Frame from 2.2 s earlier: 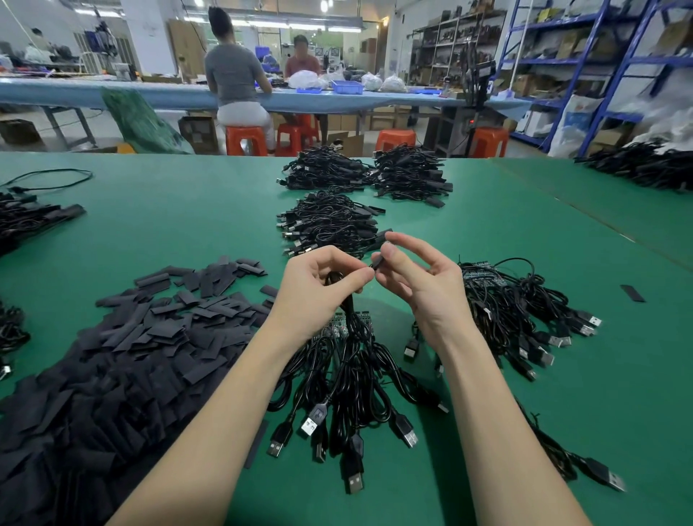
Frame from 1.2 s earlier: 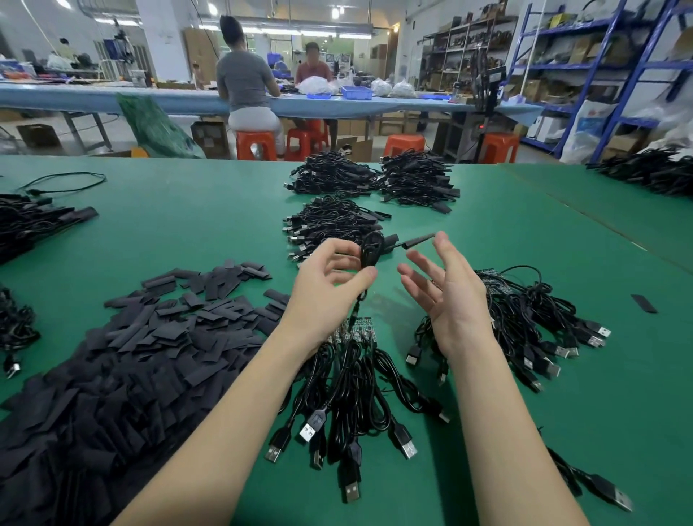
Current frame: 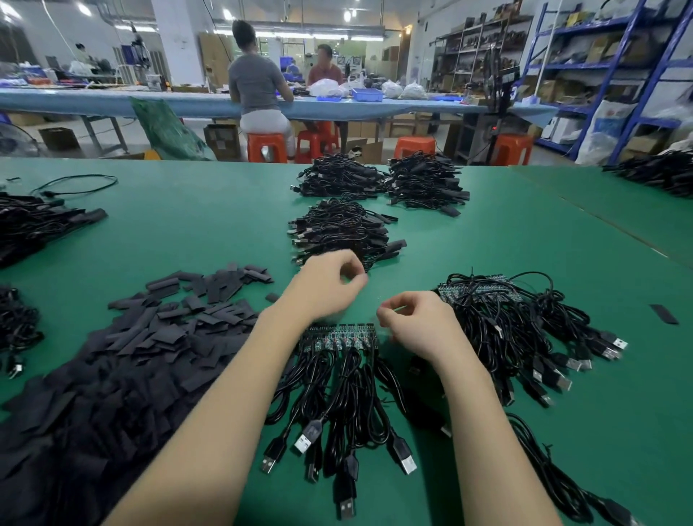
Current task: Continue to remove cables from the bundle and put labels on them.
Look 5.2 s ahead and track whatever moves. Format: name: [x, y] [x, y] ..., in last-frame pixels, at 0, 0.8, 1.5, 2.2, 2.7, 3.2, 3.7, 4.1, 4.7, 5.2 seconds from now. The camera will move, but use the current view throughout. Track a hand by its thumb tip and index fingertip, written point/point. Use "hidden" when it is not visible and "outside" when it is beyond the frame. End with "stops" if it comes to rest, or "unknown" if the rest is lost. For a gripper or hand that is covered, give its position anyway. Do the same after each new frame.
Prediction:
bundle of USB cables on a circuit board strip: [338, 399] [329, 406] [329, 420] stops
coiled black USB cable: [403, 399] [408, 402] [371, 350] [372, 355] [371, 354] [369, 353] [363, 366] [359, 372] [361, 378] [366, 378]
flat black label sleeve: hidden hidden hidden hidden hidden hidden [413, 271] [412, 272] [395, 286] [401, 283]
left hand: [363, 277]/[363, 279] [361, 316]/[363, 314] [375, 274]/[382, 282] [382, 309]/[378, 300] unknown
right hand: [379, 306]/[378, 311] [363, 317]/[364, 313] [376, 273]/[376, 272] [352, 257]/[352, 256] unknown

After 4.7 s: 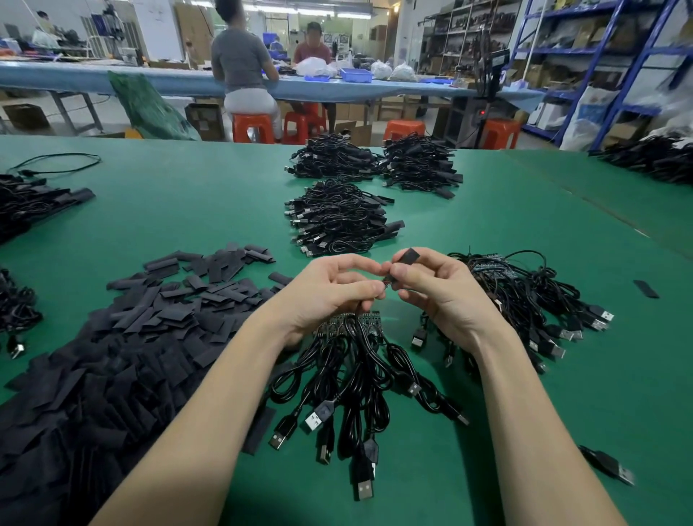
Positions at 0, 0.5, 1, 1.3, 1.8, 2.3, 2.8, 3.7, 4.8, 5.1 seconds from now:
bundle of USB cables on a circuit board strip: [344, 385] [344, 385] [344, 385] [344, 385] [344, 385] [344, 385] [344, 385] [344, 385] [334, 374] [334, 374]
coiled black USB cable: [371, 349] [376, 349] [373, 345] [374, 332] [372, 327] [377, 290] [351, 207] [348, 216] hidden hidden
coiled black USB cable: hidden hidden hidden hidden hidden [408, 370] [408, 370] [408, 370] [417, 378] [418, 380]
flat black label sleeve: [405, 260] [409, 258] [399, 261] [392, 254] [383, 254] [438, 240] [399, 205] hidden hidden hidden
left hand: [380, 290]/[383, 276] [388, 292]/[383, 283] [388, 282]/[375, 272] [384, 277]/[376, 270] [383, 270]/[375, 265] [389, 278]/[372, 260] [353, 202]/[354, 200] [353, 226]/[349, 215] [373, 298]/[370, 293] [376, 294]/[377, 291]
right hand: [396, 270]/[393, 260] [403, 259]/[396, 263] [391, 261]/[383, 264] [387, 251]/[394, 237] [381, 251]/[388, 238] [435, 234]/[444, 234] [386, 255]/[382, 274] [383, 271]/[379, 282] [374, 294]/[372, 297] [378, 291]/[376, 292]

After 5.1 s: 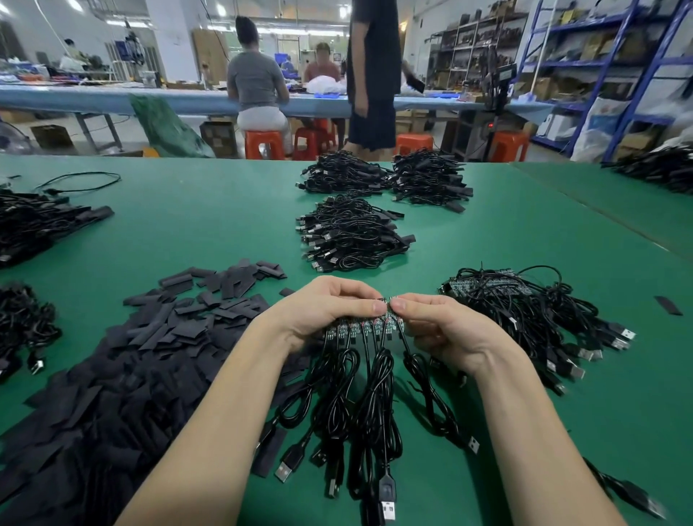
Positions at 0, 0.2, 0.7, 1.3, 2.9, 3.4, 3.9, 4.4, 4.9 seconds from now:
bundle of USB cables on a circuit board strip: [346, 396] [347, 395] [354, 395] [359, 405] [359, 419] stops
coiled black USB cable: [432, 401] [431, 401] [434, 405] [457, 361] hidden hidden [372, 309] [313, 308] [320, 311]
flat black label sleeve: hidden hidden hidden hidden hidden hidden [405, 235] [413, 256] [410, 260]
left hand: [387, 311]/[389, 308] [392, 311]/[390, 308] [388, 311]/[394, 307] [397, 325]/[390, 319] unknown
right hand: [390, 308]/[387, 309] [390, 305]/[393, 308] [390, 306]/[397, 304] [447, 275]/[453, 278] [304, 322]/[298, 301] [290, 324]/[288, 313] [393, 250]/[406, 249] [404, 261]/[410, 249] [399, 263]/[406, 256]

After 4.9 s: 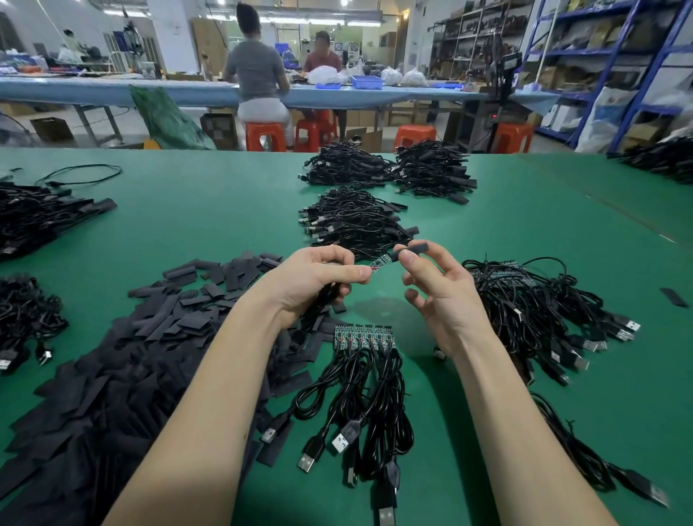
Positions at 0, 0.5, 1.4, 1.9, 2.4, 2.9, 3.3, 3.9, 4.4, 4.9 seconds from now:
coiled black USB cable: [323, 300] [314, 307] [325, 309] [324, 317] [325, 319] [340, 317] [344, 312] [350, 309] [365, 218] [372, 234]
flat black label sleeve: [413, 251] [405, 254] [403, 263] [415, 262] [414, 262] [413, 264] [404, 255] [398, 252] [414, 206] [409, 229]
left hand: [374, 276]/[353, 267] [367, 283]/[344, 272] [378, 275]/[367, 269] [384, 278]/[383, 271] [385, 277]/[388, 266] [390, 280]/[392, 278] [387, 271]/[381, 264] [390, 271]/[382, 257] [367, 224]/[366, 219] [368, 241]/[368, 236]
right hand: [401, 253]/[409, 247] [394, 260]/[403, 249] [396, 273]/[399, 258] [408, 266]/[411, 258] [408, 266]/[407, 255] [407, 268]/[401, 260] [398, 259]/[394, 245] [396, 251]/[406, 235] [430, 256]/[427, 258] [411, 266]/[404, 266]

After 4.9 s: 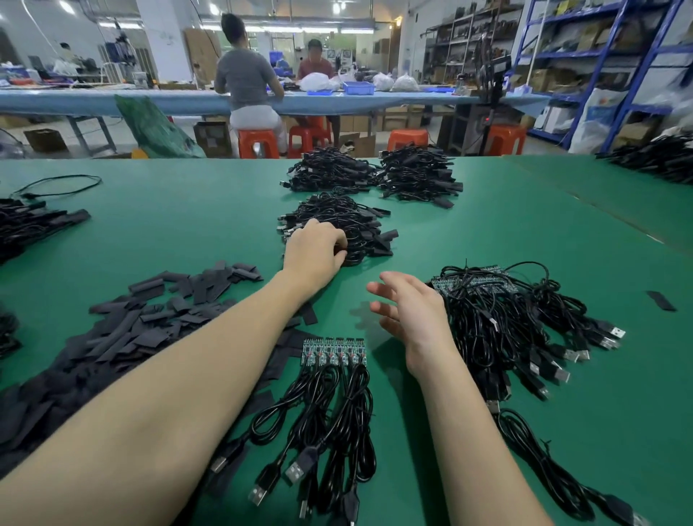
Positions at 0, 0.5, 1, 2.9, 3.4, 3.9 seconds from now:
bundle of USB cables on a circuit board strip: [325, 421] [326, 418] [318, 403] [322, 424] stops
coiled black USB cable: hidden hidden [356, 397] [355, 351] [348, 346] [340, 341]
left hand: [345, 248]/[345, 244] [351, 301]/[350, 301] [353, 316]/[351, 306] [362, 312]/[374, 312] unknown
right hand: [383, 275]/[377, 275] [347, 335]/[358, 334] [354, 305]/[350, 303] [278, 281]/[272, 286] unknown

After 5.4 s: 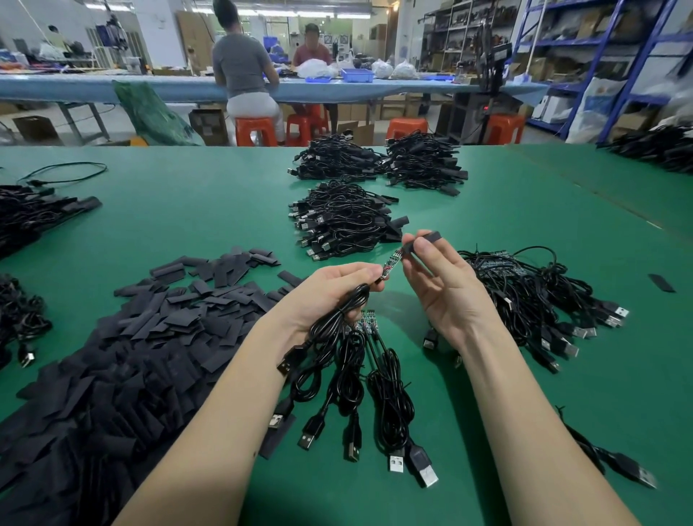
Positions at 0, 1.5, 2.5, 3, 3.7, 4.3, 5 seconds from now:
coiled black USB cable: [330, 323] [342, 316] [360, 302] [357, 307] [353, 304] [370, 293] [358, 201]
flat black label sleeve: [422, 242] [412, 252] [404, 255] [396, 254] [393, 255] [405, 249] [396, 177]
left hand: [382, 270]/[392, 277] [388, 275]/[386, 267] [389, 273]/[386, 269] [390, 276]/[384, 269] [386, 269]/[383, 263] [396, 268]/[384, 257] [361, 196]/[365, 185]
right hand: [414, 246]/[415, 234] [406, 253]/[401, 251] [396, 257]/[390, 256] [393, 254]/[400, 237] [389, 252]/[398, 234] [400, 248]/[413, 234] [383, 251]/[383, 250]

